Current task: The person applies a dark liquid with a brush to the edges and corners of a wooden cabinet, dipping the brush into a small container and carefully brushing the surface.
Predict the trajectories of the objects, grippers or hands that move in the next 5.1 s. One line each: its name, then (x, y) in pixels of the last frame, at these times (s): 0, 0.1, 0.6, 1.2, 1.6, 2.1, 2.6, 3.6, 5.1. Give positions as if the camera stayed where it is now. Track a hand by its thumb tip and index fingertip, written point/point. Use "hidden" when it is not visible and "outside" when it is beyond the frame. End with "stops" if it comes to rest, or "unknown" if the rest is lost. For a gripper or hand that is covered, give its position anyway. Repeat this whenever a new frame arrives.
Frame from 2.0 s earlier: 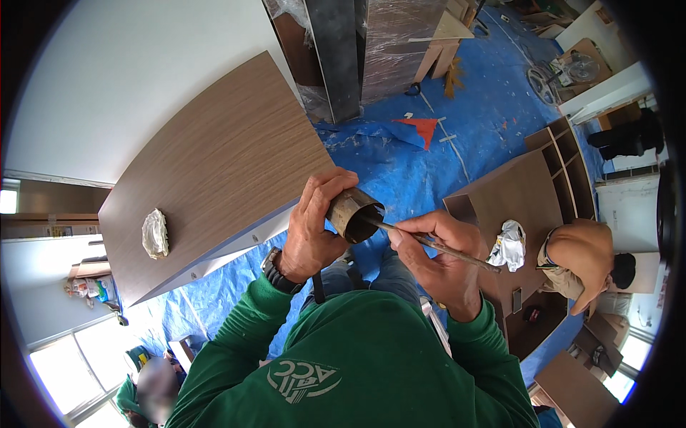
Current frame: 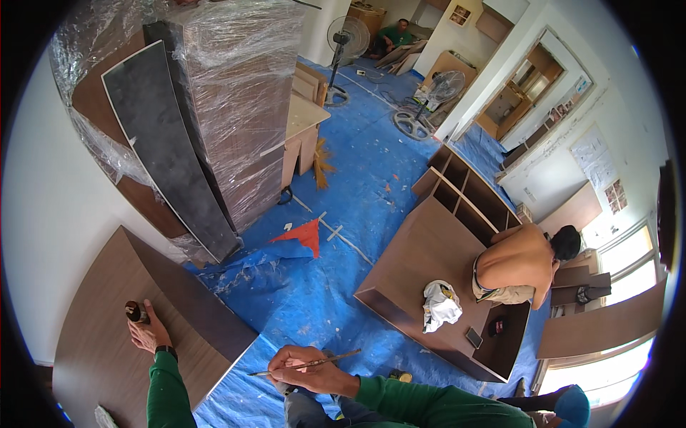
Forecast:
thin paintbrush: (307, 365) (304, 361) (307, 354) (315, 359) (301, 380) (312, 400) (340, 417) outside outside
small stain can: (136, 312) (136, 312) (134, 314) (136, 315) (137, 316) (138, 340) stops
left hand: (146, 304)/(128, 314) (145, 304)/(127, 315) (145, 305)/(127, 316) (150, 303)/(130, 314) (150, 306)/(132, 317) (157, 329)/(136, 331) (171, 360)/(153, 356) outside outside
right hand: (277, 376)/(272, 374) (274, 372)/(269, 370) (277, 364)/(271, 360) (284, 371)/(278, 367) (271, 389)/(263, 384) (273, 406)/(265, 398) (303, 423)/(295, 412) outside outside

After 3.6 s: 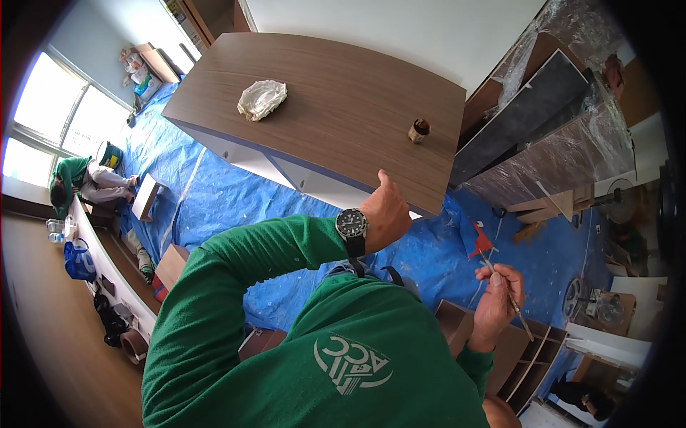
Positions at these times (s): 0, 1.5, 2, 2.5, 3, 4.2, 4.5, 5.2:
thin paintbrush: (508, 295) (332, 186) (205, 128) (147, 84) (164, 56) (190, 7) (189, 10) (205, 29)
left hand: (388, 221)/(383, 212) (248, 271)/(253, 277) (269, 291)/(276, 300) (164, 242)/(169, 244) (153, 223)/(153, 226) (154, 105)/(154, 108) (178, 62)/(178, 67) (187, 55)/(185, 61)
right hand: (495, 277)/(497, 267) (313, 181)/(310, 179) (196, 131)/(198, 138) (138, 90)/(138, 95) (159, 52)/(162, 54) (190, 7)/(195, 5) (191, 11)/(194, 9) (212, 25)/(221, 26)

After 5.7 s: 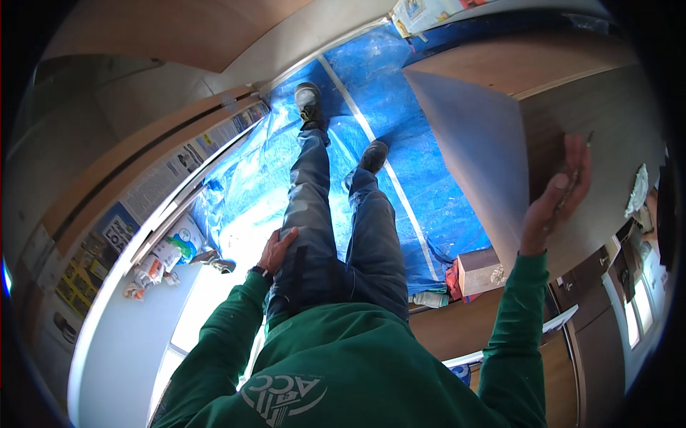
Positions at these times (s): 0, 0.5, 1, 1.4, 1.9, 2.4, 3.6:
thin paintbrush: (569, 187) (576, 177) (561, 177) (548, 180) (558, 304) (543, 338) (533, 335)
left hand: (294, 228)/(288, 230) (303, 258)/(308, 260) (325, 218)/(317, 215) (309, 219)/(299, 218) (350, 213)/(334, 202) (400, 254)/(387, 245) (570, 231)/(586, 210)
right hand: (565, 177)/(587, 148) (580, 181)/(593, 149) (559, 159)/(577, 132) (537, 160)/(572, 142) (559, 294)/(577, 284) (549, 334)/(556, 317) (540, 327)/(544, 322)

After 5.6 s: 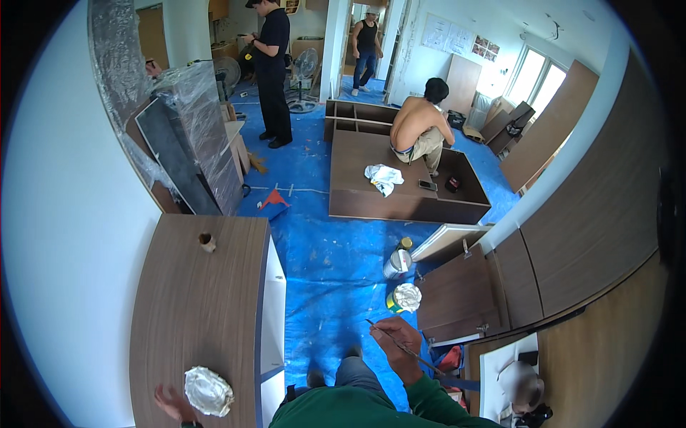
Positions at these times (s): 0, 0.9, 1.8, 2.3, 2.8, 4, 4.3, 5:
thin paintbrush: (405, 348) (370, 166) (275, 127) (250, 157) (246, 195) (266, 208) stops
small stain can: (207, 242) (207, 242) (207, 242) (184, 227) (173, 226) stops
left hand: (170, 394)/(160, 391) (238, 310)/(238, 314) (215, 278)/(201, 292) (192, 244)/(184, 262) (175, 241)/(163, 258) (174, 234)/(161, 251) stops
right hand: (370, 333)/(370, 326) (349, 165)/(344, 162) (268, 138)/(263, 135) (244, 170)/(241, 169) (239, 208)/(236, 207) (258, 223)/(254, 220) stops

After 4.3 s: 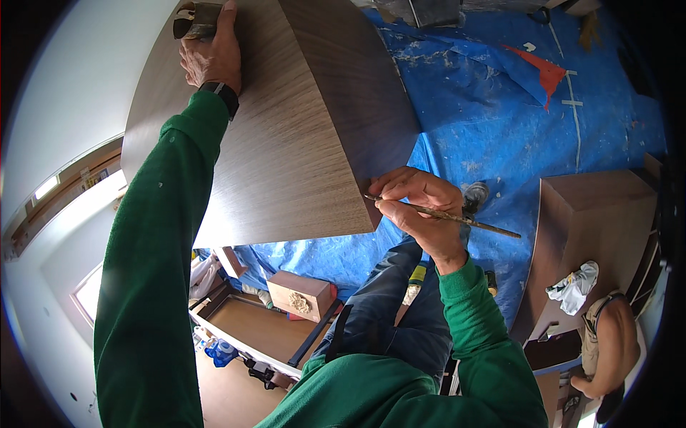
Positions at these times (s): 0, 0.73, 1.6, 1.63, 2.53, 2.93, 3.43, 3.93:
right hand: (382, 207)/(387, 200) (379, 205)/(382, 197) (379, 208)/(382, 200) (379, 208)/(382, 201) (380, 214)/(385, 208) (384, 220)/(388, 212) stops

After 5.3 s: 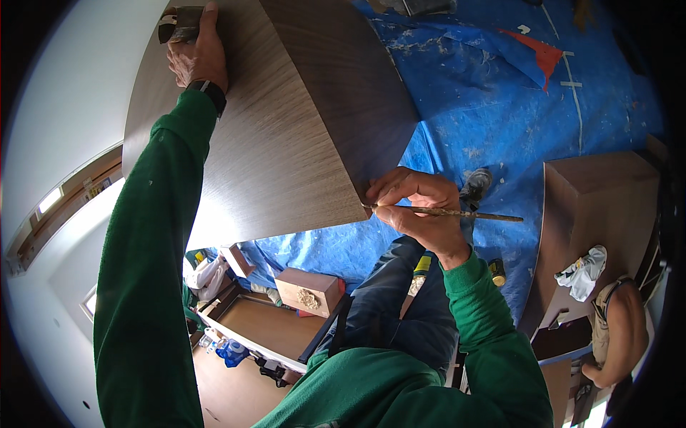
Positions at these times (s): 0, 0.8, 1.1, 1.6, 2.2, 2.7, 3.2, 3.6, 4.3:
right hand: (381, 215)/(383, 207) (385, 219)/(389, 213) (384, 222)/(388, 216) (384, 223)/(388, 217) (384, 226)/(388, 220) stops

